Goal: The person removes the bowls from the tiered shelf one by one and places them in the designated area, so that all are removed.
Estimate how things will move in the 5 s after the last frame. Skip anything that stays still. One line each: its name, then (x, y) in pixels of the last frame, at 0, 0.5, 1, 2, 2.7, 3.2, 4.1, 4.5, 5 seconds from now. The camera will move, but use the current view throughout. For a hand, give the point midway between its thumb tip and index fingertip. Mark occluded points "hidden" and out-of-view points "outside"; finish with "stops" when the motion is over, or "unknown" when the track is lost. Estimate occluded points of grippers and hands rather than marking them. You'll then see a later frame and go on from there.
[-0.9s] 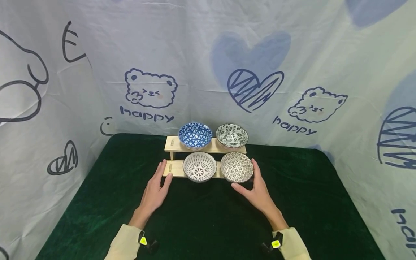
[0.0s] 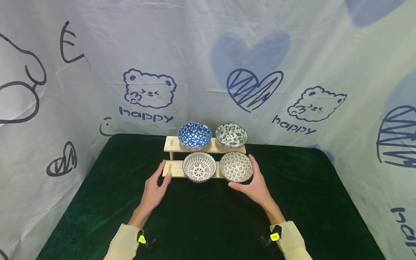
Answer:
brown lattice-patterned bowl: (236, 167) (236, 167) (237, 168) (241, 166) (250, 165) (259, 161) (264, 163) (265, 161) (265, 159)
right hand: (237, 166) (237, 166) (237, 166) (241, 166) (250, 164) (258, 162) (262, 163) stops

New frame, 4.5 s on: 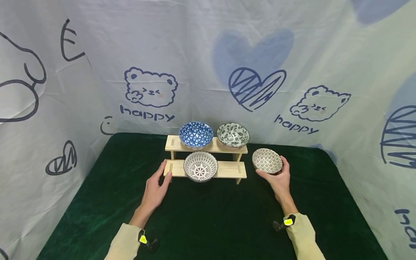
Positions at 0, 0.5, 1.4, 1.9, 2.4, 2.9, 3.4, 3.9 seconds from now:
right hand: (265, 161) (265, 159) (268, 162) (271, 166) (266, 173) (250, 174) (234, 173) (220, 169)

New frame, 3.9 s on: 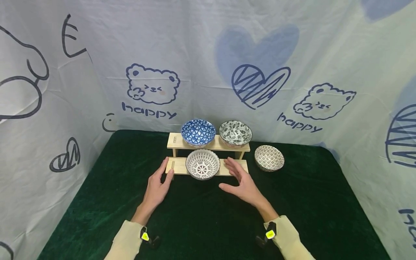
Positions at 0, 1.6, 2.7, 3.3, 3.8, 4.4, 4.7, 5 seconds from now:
white bowl with radial pattern: (203, 165) (203, 164) (203, 164) (205, 165) (214, 166) (234, 166) (244, 165) (253, 165)
right hand: (222, 168) (206, 162) (206, 162) (208, 163) (218, 165) (236, 164) (245, 164) (254, 164)

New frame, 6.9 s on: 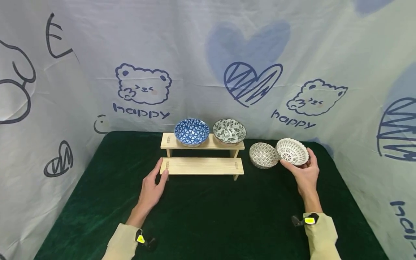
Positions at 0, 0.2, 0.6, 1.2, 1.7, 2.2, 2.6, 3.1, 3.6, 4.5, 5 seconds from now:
white bowl with radial pattern: (292, 152) (295, 153) (296, 156) stops
right hand: (290, 152) (292, 154) (293, 156) (292, 159) (292, 159) (292, 159) (293, 159) (294, 159) (298, 156) (284, 151) (256, 148)

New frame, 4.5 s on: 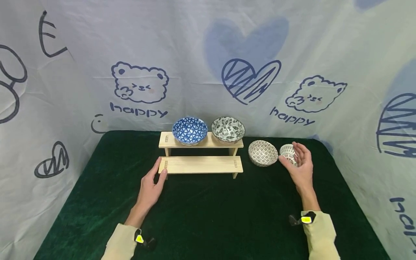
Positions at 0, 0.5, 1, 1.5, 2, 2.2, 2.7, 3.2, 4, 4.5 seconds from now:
right hand: (283, 148) (255, 146) (242, 137) (233, 133) (232, 132) (232, 132) (230, 133) stops

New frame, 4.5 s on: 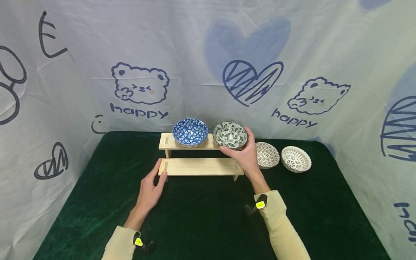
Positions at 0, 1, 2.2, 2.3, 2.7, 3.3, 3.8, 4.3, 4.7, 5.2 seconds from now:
green floral bowl: (230, 136) (233, 136) (261, 155) (263, 158) (268, 171) (271, 183) (272, 186) stops
right hand: (231, 136) (234, 136) (260, 154) (261, 157) (267, 169) (270, 180) (271, 183) (272, 185) (275, 181) (268, 172)

